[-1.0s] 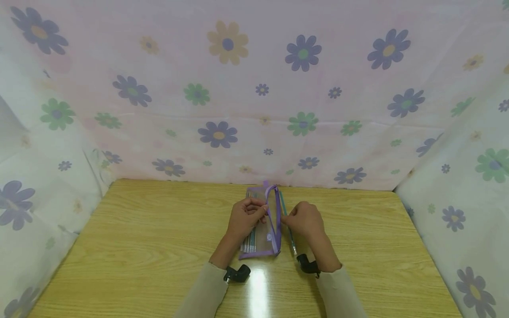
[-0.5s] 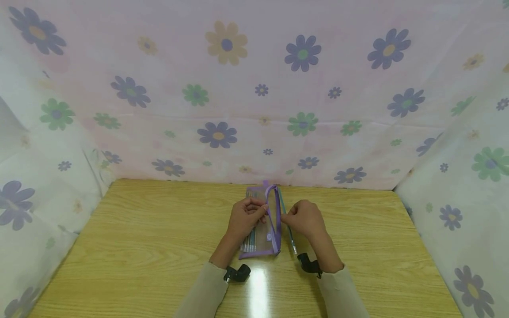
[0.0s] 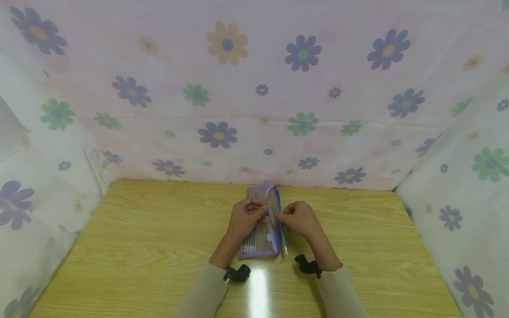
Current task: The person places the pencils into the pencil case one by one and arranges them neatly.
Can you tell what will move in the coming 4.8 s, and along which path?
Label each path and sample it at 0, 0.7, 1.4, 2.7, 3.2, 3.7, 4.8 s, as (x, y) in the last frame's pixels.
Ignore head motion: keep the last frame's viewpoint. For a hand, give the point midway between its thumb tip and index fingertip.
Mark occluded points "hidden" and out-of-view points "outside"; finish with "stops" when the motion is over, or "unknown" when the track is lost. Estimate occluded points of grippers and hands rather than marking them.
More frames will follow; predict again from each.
left hand: (263, 207) (263, 208) (263, 207) (263, 207) (264, 208) (267, 211) (274, 219)
right hand: (276, 220) (273, 217) (270, 217) (269, 214) (279, 210) (286, 209) (288, 209)

